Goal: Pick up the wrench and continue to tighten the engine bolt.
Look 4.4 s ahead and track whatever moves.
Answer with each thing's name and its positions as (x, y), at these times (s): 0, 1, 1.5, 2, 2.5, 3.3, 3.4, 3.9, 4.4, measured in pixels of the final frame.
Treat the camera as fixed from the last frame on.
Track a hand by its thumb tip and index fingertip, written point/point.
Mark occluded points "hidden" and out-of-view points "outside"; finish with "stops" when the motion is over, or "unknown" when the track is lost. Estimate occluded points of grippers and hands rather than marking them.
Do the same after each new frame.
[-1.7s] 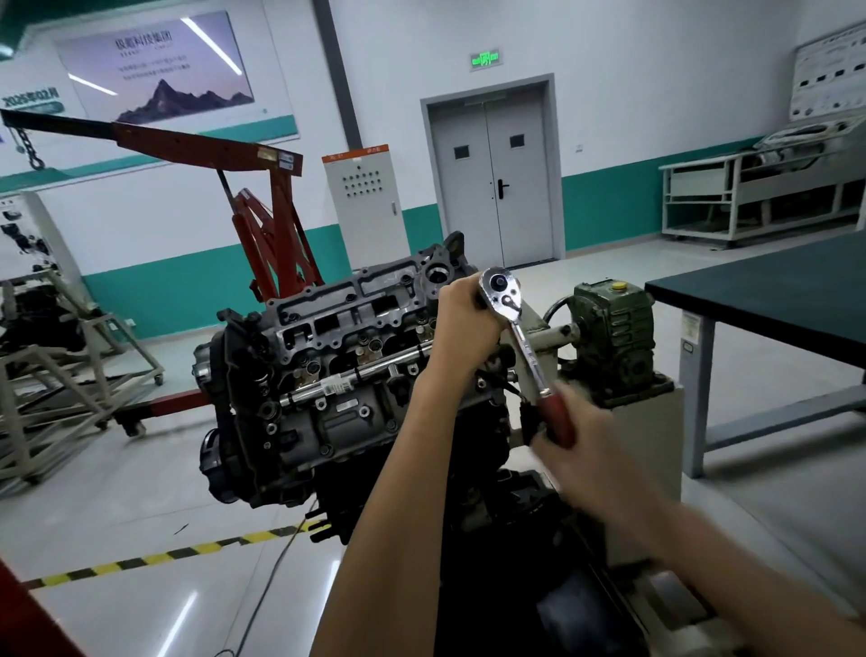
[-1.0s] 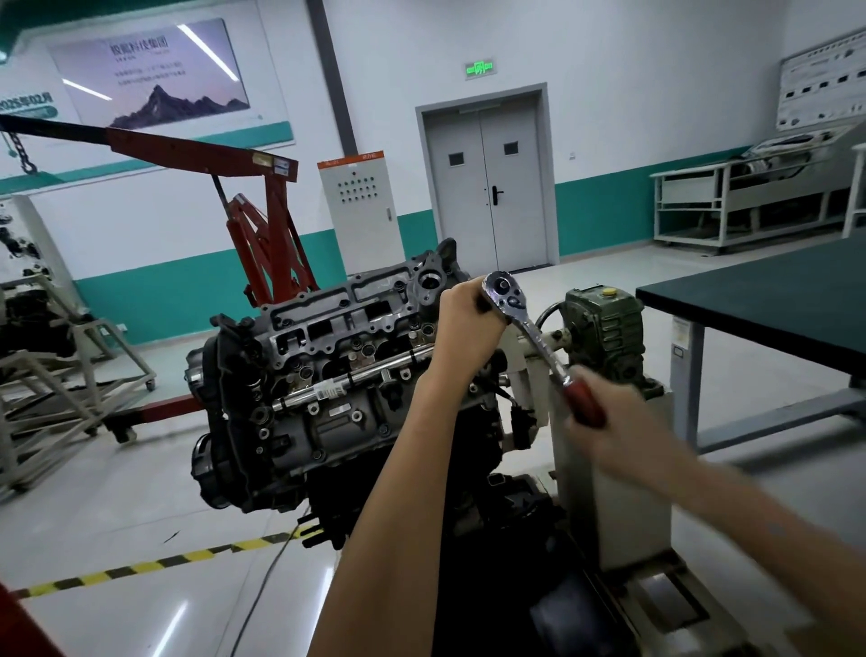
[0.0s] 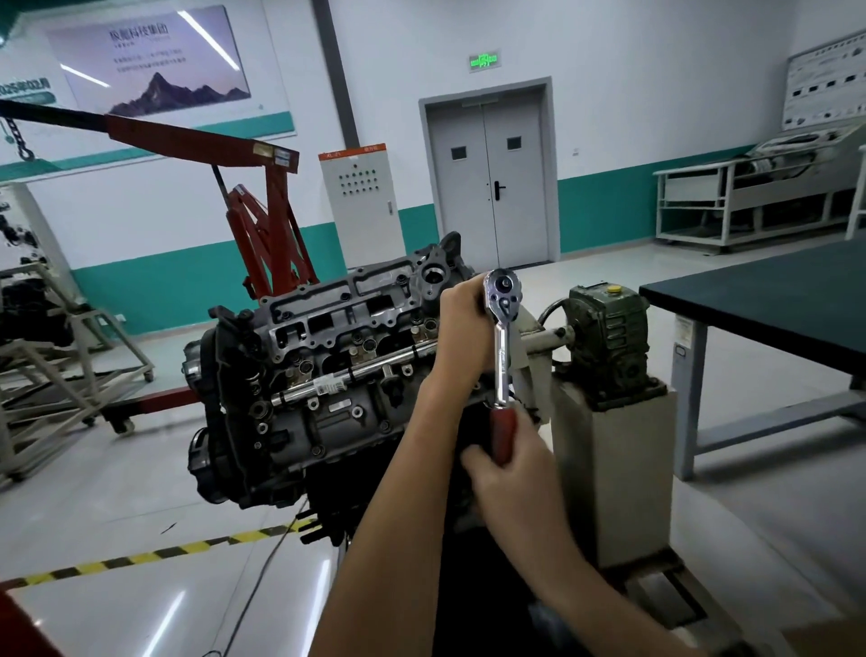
chrome ratchet wrench with red handle: (502, 366) (565, 326) (550, 353) (503, 367) (511, 366) (518, 361) (551, 344) (512, 363) (507, 364)
right hand: (464, 449)/(473, 439) (606, 384)/(588, 356) (558, 433)/(555, 409) (479, 450)/(484, 432) (484, 448)/(494, 437) (507, 443)/(511, 426) (574, 421)/(559, 396) (490, 448)/(492, 427) (470, 447)/(479, 438)

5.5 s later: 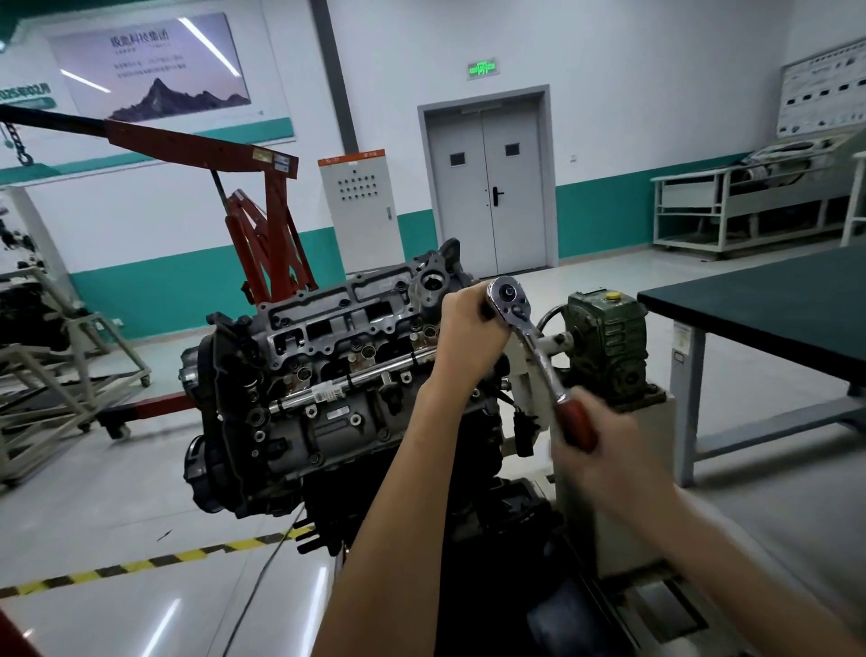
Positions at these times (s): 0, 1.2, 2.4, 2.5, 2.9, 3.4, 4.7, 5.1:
chrome ratchet wrench with red handle: (544, 364) (558, 348) (566, 337) (560, 347) (533, 368) (493, 376) (500, 374) (548, 357)
right hand: (545, 443)/(545, 417) (579, 417)/(578, 392) (600, 403)/(589, 381) (583, 412)/(577, 390) (523, 454)/(528, 431) (456, 459)/(464, 443) (471, 458)/(477, 441) (559, 429)/(560, 411)

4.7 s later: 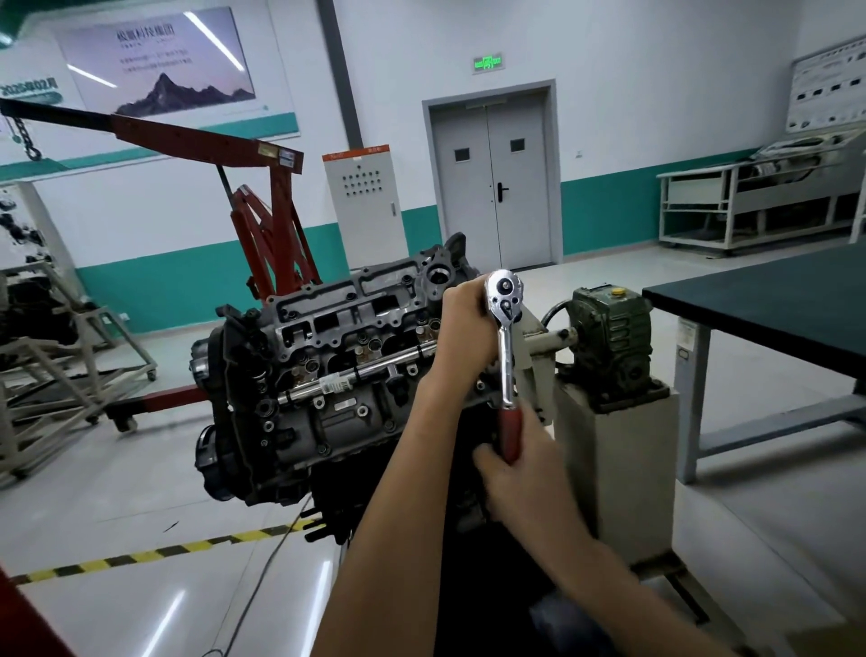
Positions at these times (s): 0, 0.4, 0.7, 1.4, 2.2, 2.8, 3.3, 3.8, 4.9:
chrome ratchet wrench with red handle: (506, 366) (554, 349) (526, 362) (552, 349) (562, 331) (568, 323) (540, 357) (499, 366) (532, 360)
left hand: (508, 297)/(498, 313) (512, 301)/(519, 310) (512, 298)/(507, 316) (513, 298)/(506, 320) (508, 298)/(500, 317) (510, 301)/(504, 319) (517, 296)/(509, 316) (507, 297)/(501, 317) (506, 300)/(498, 320)
right hand: (477, 447)/(483, 430) (563, 420)/(565, 402) (507, 444)/(511, 424) (567, 429)/(559, 399) (598, 392)/(585, 363) (612, 382)/(596, 361) (537, 440)/(535, 411) (468, 450)/(479, 436) (531, 440)/(540, 423)

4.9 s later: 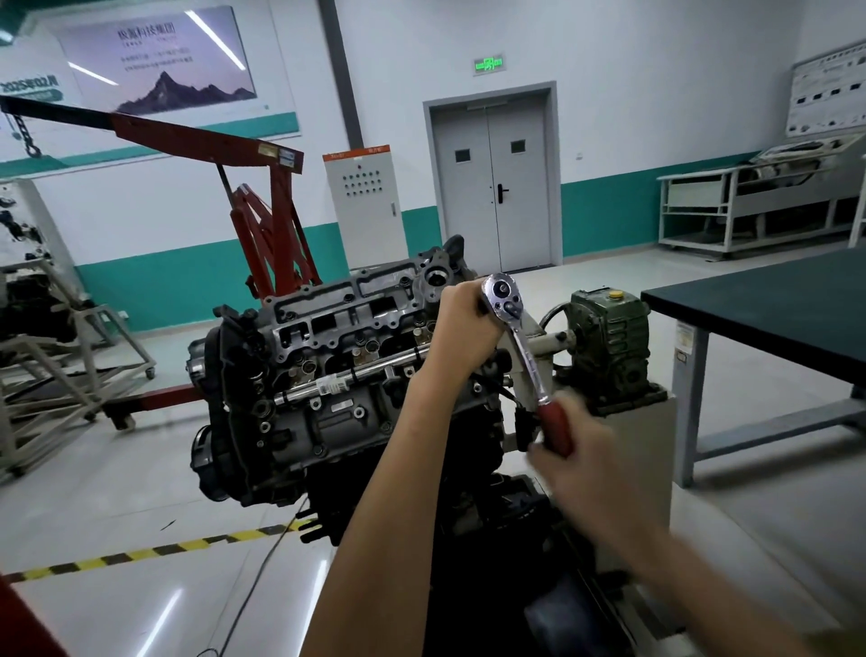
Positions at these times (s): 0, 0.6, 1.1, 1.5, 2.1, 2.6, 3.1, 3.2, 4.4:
chrome ratchet wrench with red handle: (528, 363) (549, 350) (564, 334) (502, 370) (499, 369) (523, 366) (563, 334) (546, 354) (547, 351)
right hand: (526, 444)/(536, 427) (560, 424)/(556, 400) (593, 398)/(580, 364) (472, 451)/(476, 423) (462, 450)/(470, 427) (509, 446)/(520, 433) (599, 395)/(587, 372) (554, 429)/(556, 405) (560, 424)/(556, 398)

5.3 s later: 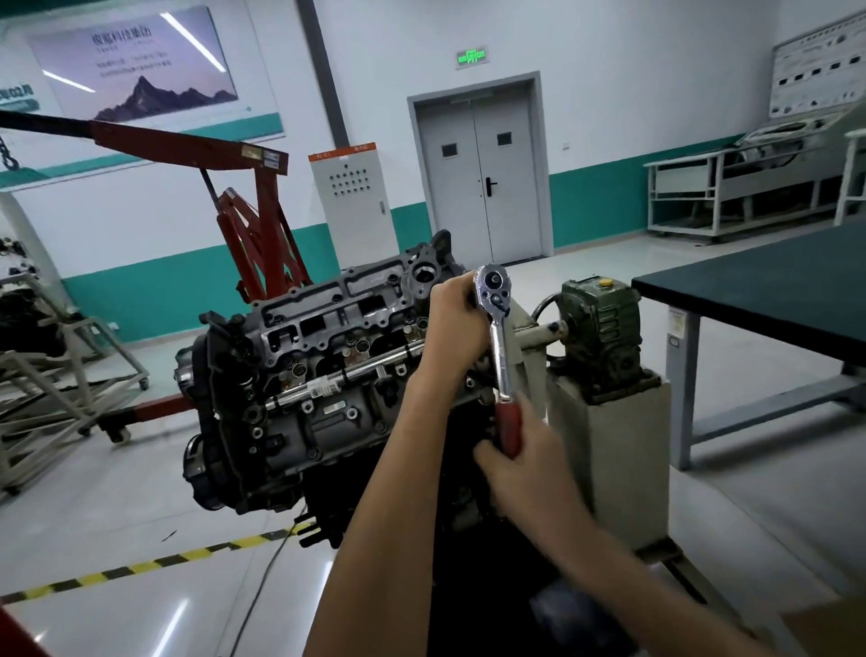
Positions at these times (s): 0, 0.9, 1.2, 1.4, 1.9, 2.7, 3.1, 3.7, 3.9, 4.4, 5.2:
chrome ratchet wrench with red handle: (501, 360) (551, 326) (490, 363) (544, 341) (510, 360) (553, 332) (485, 364) (485, 363) (537, 348) (498, 361) (550, 337)
right hand: (475, 444)/(478, 425) (584, 389)/(569, 360) (454, 448)/(465, 434) (559, 419)/(552, 387) (496, 446)/(495, 419) (579, 405)/(574, 383) (451, 449)/(459, 430) (446, 449)/(458, 436) (547, 430)/(544, 399) (478, 445)/(486, 427) (569, 414)/(564, 388)

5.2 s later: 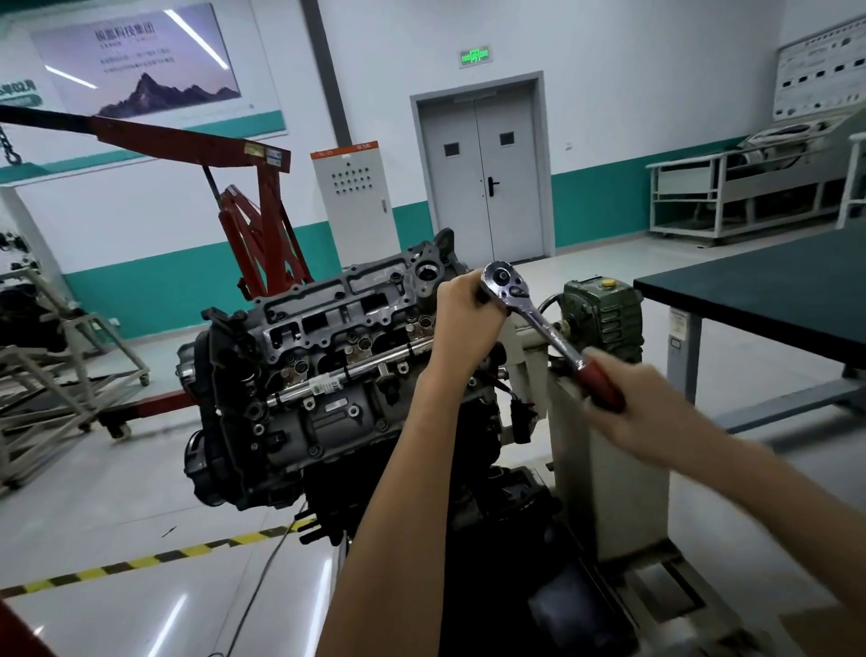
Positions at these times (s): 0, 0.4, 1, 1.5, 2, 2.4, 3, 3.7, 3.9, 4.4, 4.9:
chrome ratchet wrench with red handle: (553, 336) (498, 362) (492, 362) (536, 348) (553, 319) (499, 362) (494, 363) (501, 362) (558, 327) (527, 355) (489, 362)
left hand: (505, 292)/(498, 309) (500, 293)/(495, 313) (490, 295)/(488, 313) (495, 301)/(495, 315) (489, 301)/(485, 316) (494, 295)/(481, 319) (495, 298)/(490, 315) (494, 296)/(488, 318) (497, 299)/(489, 317) (499, 299)/(495, 318) (495, 294)/(480, 319)
right hand: (572, 414)/(567, 387) (461, 443)/(470, 432) (459, 445)/(469, 436) (541, 426)/(545, 406) (597, 376)/(581, 356) (475, 445)/(479, 422) (456, 447)/(466, 438) (476, 446)/(483, 416) (591, 390)/(582, 366) (526, 437)/(530, 409) (459, 447)/(466, 417)

